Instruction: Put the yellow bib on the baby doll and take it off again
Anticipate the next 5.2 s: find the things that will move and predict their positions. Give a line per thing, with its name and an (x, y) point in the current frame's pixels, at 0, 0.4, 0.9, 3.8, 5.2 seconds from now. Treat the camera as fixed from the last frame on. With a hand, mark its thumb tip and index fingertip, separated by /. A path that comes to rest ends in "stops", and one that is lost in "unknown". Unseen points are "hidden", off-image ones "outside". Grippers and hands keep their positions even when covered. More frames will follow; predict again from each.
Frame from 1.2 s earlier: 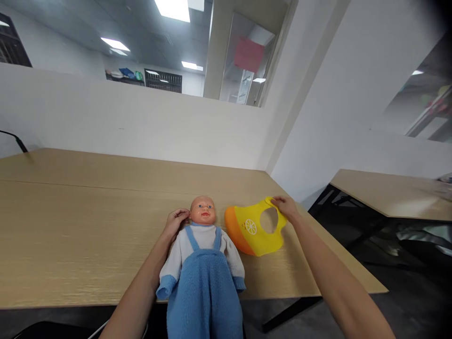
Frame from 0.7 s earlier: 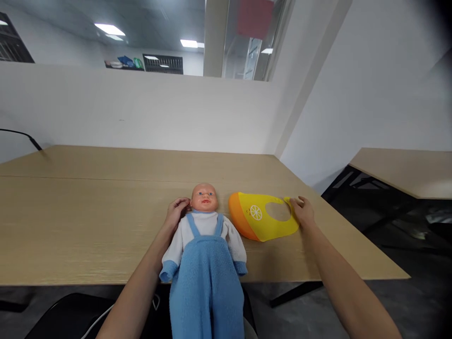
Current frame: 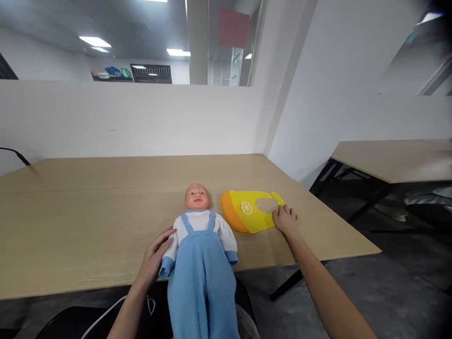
yellow bib with orange pocket: (251, 211) (251, 210) (252, 210) (253, 202) (252, 207)
baby doll in blue overalls: (200, 251) (200, 251) (200, 251) (199, 202) hidden
left hand: (172, 237)/(176, 231) (171, 237)/(176, 231) (169, 238)/(174, 233) (201, 161)/(205, 164) unknown
right hand: (275, 210)/(278, 207) (275, 210)/(279, 204) (286, 212)/(282, 208) (206, 165)/(195, 169) (221, 195)/(220, 190)

